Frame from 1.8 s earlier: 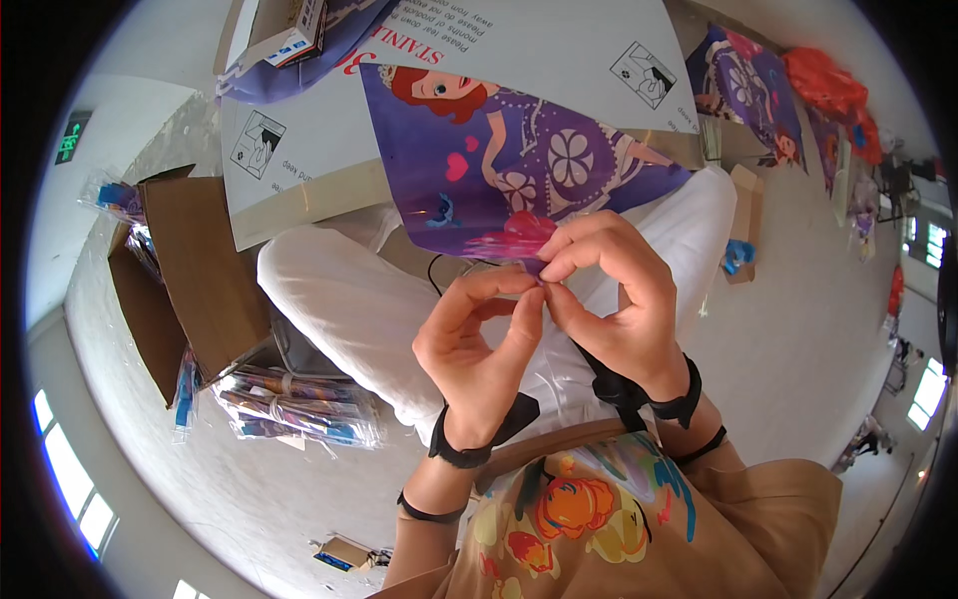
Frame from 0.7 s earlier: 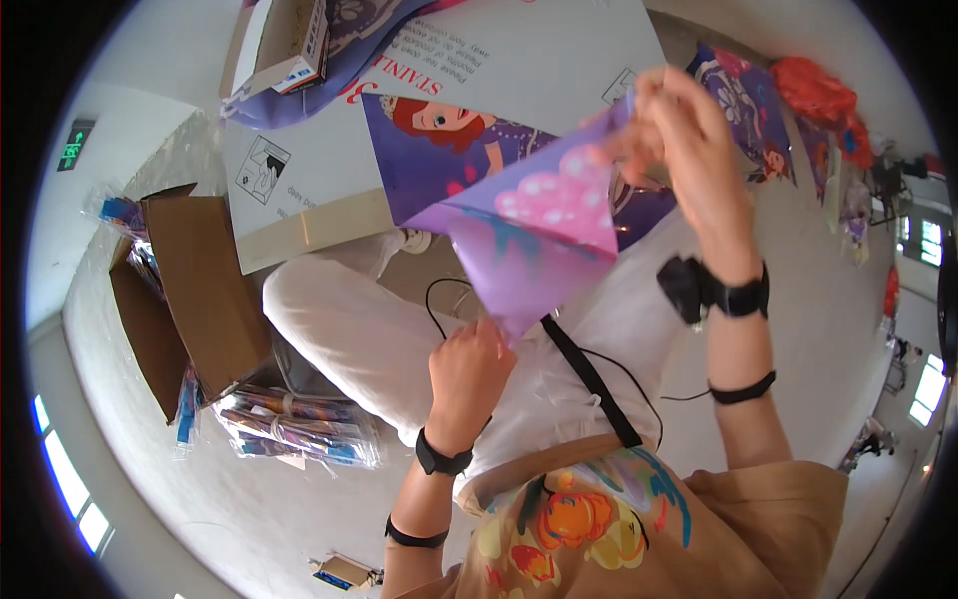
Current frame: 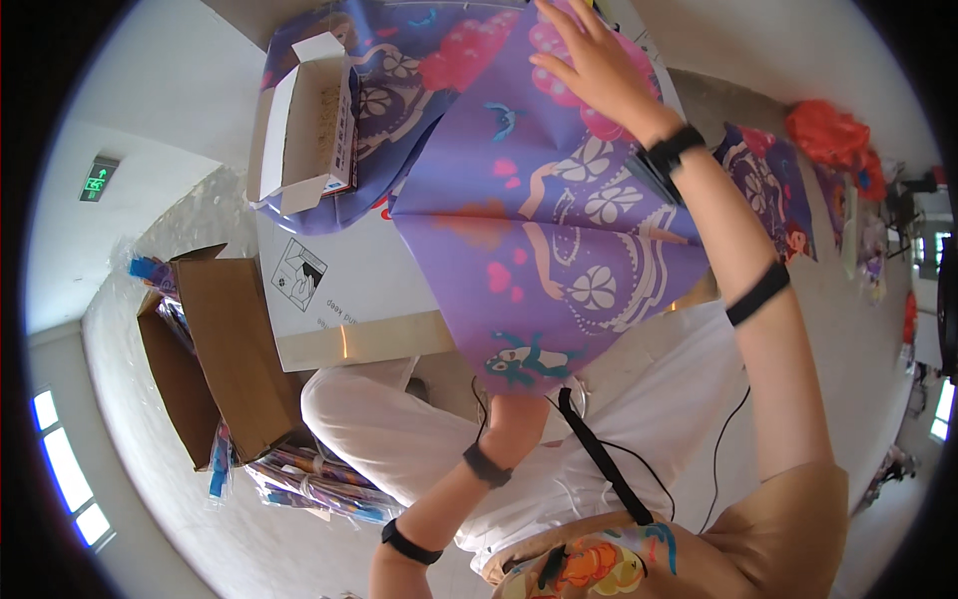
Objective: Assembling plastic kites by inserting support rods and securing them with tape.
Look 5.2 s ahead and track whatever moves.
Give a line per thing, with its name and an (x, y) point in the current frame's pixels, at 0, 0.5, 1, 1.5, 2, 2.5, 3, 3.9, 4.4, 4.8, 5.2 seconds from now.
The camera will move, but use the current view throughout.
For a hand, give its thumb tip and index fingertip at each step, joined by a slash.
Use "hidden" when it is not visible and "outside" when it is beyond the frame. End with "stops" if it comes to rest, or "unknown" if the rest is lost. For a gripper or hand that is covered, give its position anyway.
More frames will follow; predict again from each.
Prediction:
purple princess kite sheet: (546, 202) (544, 218) (547, 225) (548, 224) (556, 221) (548, 215) (552, 217) (550, 223) (555, 219) (569, 198) (550, 227)
left hand: (530, 404)/(535, 380) (551, 411)/(552, 362) (511, 301)/(522, 272) (540, 307)/(542, 263) (472, 297)/(444, 255) (434, 308)/(390, 278) (527, 298)/(516, 260) (457, 306)/(429, 273) (434, 296)/(386, 276) (382, 290)/(347, 272) (338, 390)/(335, 385)
right hand: (545, 45)/(554, 8) (569, 306)/(561, 276) (585, 271)/(580, 256) (553, 296)/(555, 264) (639, 272)/(654, 249) (684, 243)/(706, 222) (540, 297)/(544, 262) (641, 270)/(671, 242) (655, 260)/(697, 227) (673, 236)/(713, 210) (648, 321)/(654, 286)

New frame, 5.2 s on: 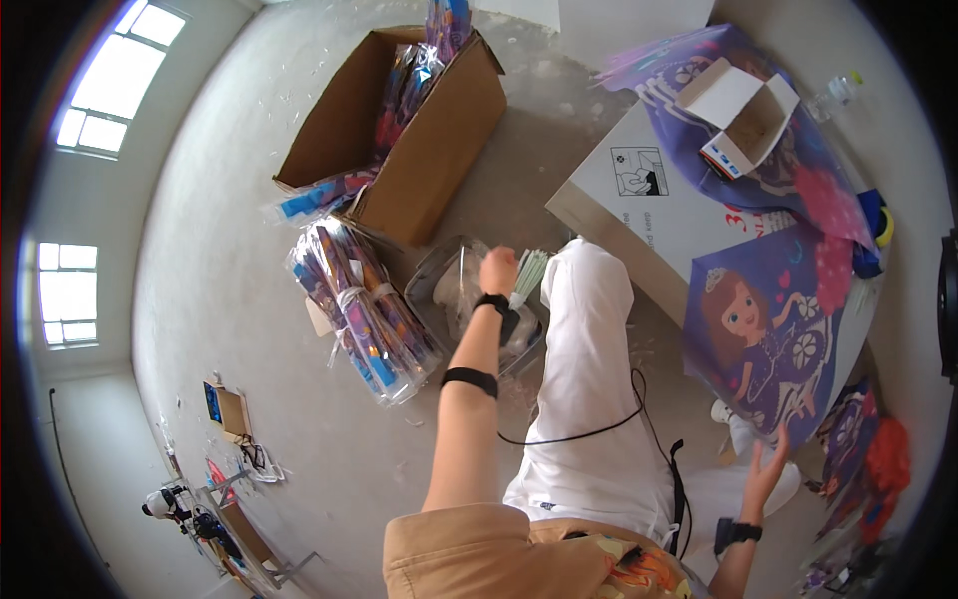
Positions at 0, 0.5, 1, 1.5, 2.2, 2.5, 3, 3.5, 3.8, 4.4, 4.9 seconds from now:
thin pale support rod: hidden hidden (474, 271) (791, 368) (769, 400) (774, 392) (763, 403) (756, 437) (765, 449) (742, 384) (753, 339)
left hand: (511, 259)/(512, 253) (537, 269)/(534, 269) (525, 219)/(523, 215) (831, 265)/(833, 265) (700, 136)/(690, 131) (702, 133)/(692, 128) (764, 147)/(764, 146) (773, 366)/(781, 368) (773, 389)/(774, 391) (745, 370)/(749, 368) (696, 321)/(709, 289)
right hand: (766, 442)/(789, 425) (744, 460)/(758, 440) (739, 465)/(755, 447) (757, 409)/(797, 381) (753, 472)/(756, 466) (756, 467)/(760, 460) (750, 480)/(751, 477) (742, 502)/(746, 498) (742, 512)/(747, 509) (757, 462)/(763, 457) (761, 348)/(764, 348)

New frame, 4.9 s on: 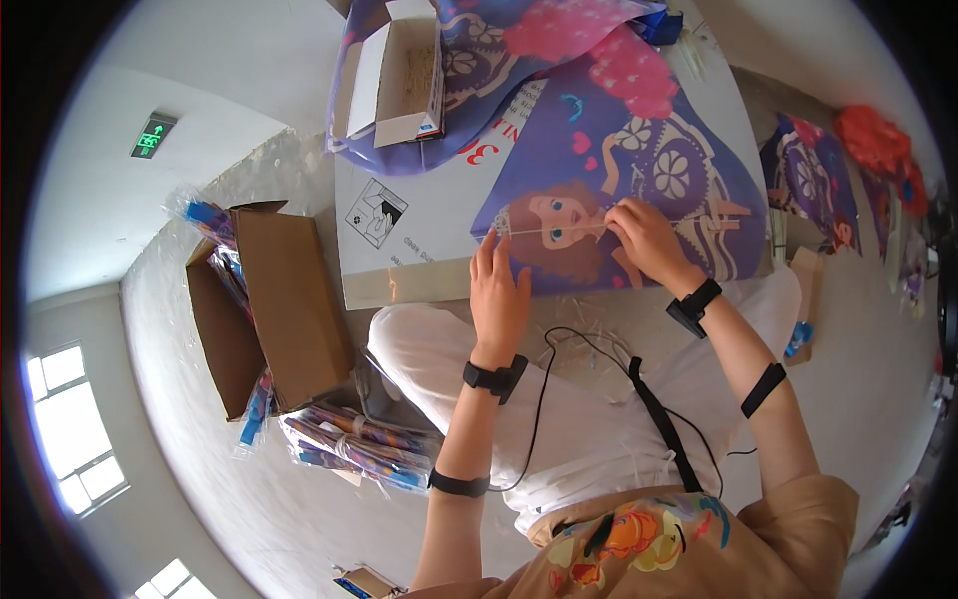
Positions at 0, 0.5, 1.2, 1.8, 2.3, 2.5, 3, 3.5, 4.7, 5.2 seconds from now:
thin pale support rod: (599, 226) (597, 222) (592, 222) (601, 218) (621, 214) (621, 217) (613, 214) (630, 216) stops
left hand: (526, 273)/(507, 239) (532, 272)/(511, 230) (527, 272)/(510, 231) (528, 272)/(512, 230) (545, 278)/(541, 227) (599, 272)/(602, 225) (600, 262)/(600, 217) (599, 262)/(597, 215) (568, 258)/(566, 216) (530, 264)/(508, 222)
right hand: (614, 224)/(616, 222) (617, 221)/(618, 221) (600, 222)/(602, 221) (617, 220)/(615, 212) (683, 248)/(682, 234) (653, 251)/(650, 225) (628, 249)/(632, 220) (708, 237)/(709, 225) (721, 235)/(718, 214) (720, 235)/(717, 211)

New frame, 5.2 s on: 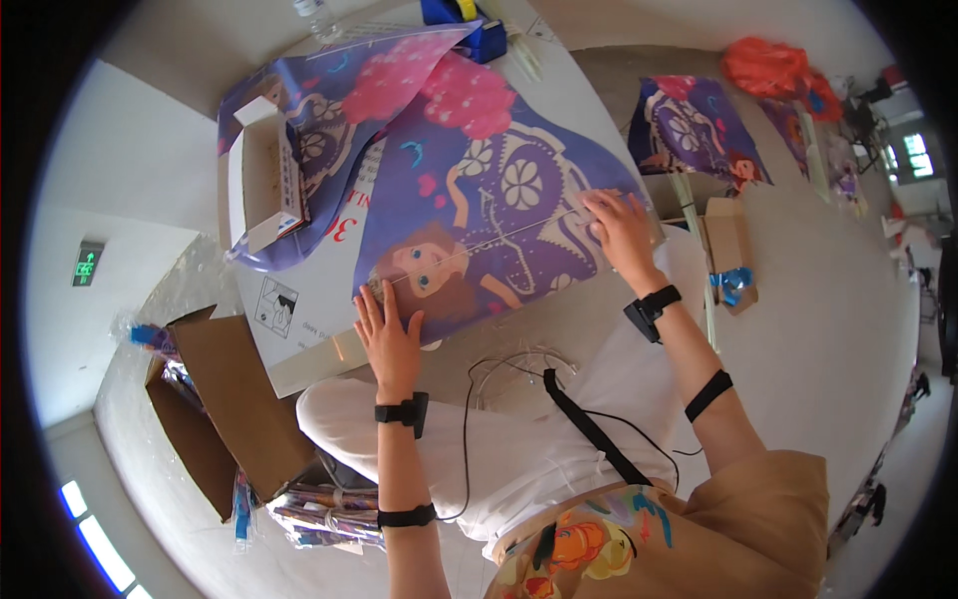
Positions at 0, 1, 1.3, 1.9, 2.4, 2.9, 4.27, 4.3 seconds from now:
strip of clear tape: hidden hidden hidden hidden hidden (481, 21) (594, 129) (600, 131)
right hand: (598, 223)/(587, 202) (585, 241)/(573, 210) (591, 239)/(576, 209) (590, 202)/(586, 160) (489, 15)/(499, 20) (477, 18)/(477, 26) (655, 205)/(649, 211) (653, 211)/(648, 218)

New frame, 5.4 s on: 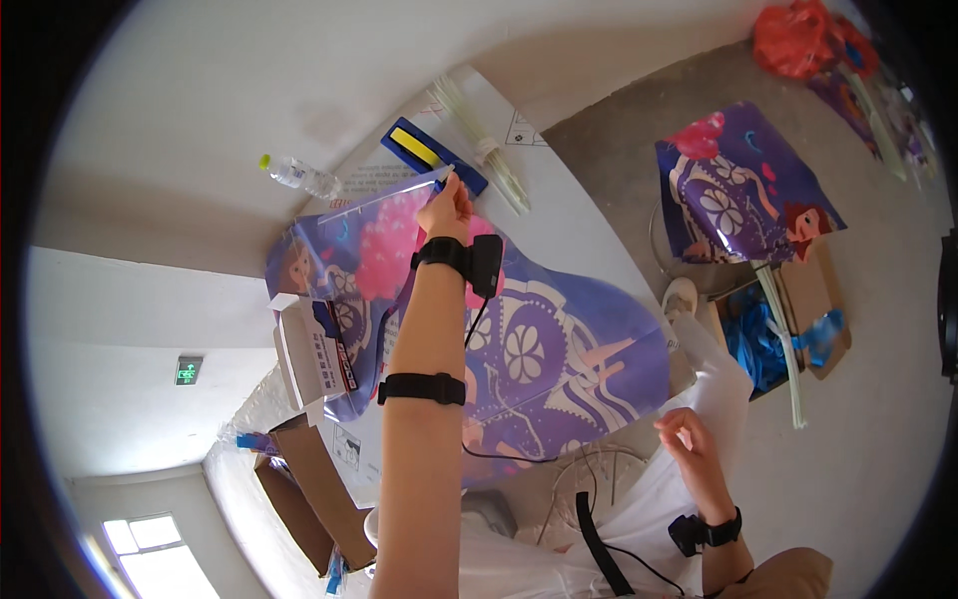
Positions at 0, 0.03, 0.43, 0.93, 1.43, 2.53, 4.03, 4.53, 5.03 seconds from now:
strip of clear tape: (561, 297) (561, 298) (562, 330) (450, 583) (459, 571) (479, 432) (485, 422) stops
left hand: (450, 171)/(453, 182) (454, 172)/(456, 183) (364, 201)/(374, 187) (297, 581)/(293, 563) (353, 560)/(352, 555) (370, 470)/(371, 468) (381, 458)/(385, 458) (388, 454)/(390, 456) (388, 454)/(390, 456)
right hand: (662, 434)/(664, 433) (662, 435)/(664, 433) (712, 444)/(715, 440) (643, 533)/(646, 531) (683, 542)/(687, 544) (621, 361)/(620, 357) (628, 344)/(636, 331) stops

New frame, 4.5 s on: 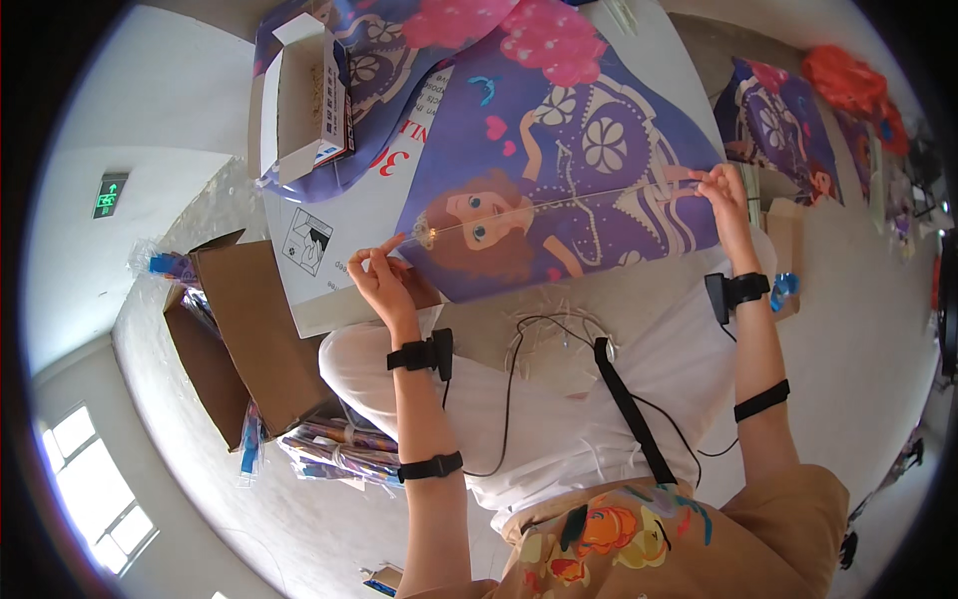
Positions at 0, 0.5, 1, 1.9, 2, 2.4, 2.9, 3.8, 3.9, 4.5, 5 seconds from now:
left hand: (372, 247)/(374, 252) (372, 248)/(374, 252) (369, 248)/(370, 253) (378, 244)/(375, 256) (378, 243)/(376, 256) (377, 243)/(371, 255) (379, 243)/(374, 255) (392, 239)/(381, 255) (392, 240)/(380, 254) (396, 237)/(379, 251) (400, 238)/(387, 251)
right hand: (704, 184)/(710, 176) (699, 183)/(707, 176) (688, 180)/(695, 170) (679, 174)/(690, 163) stops

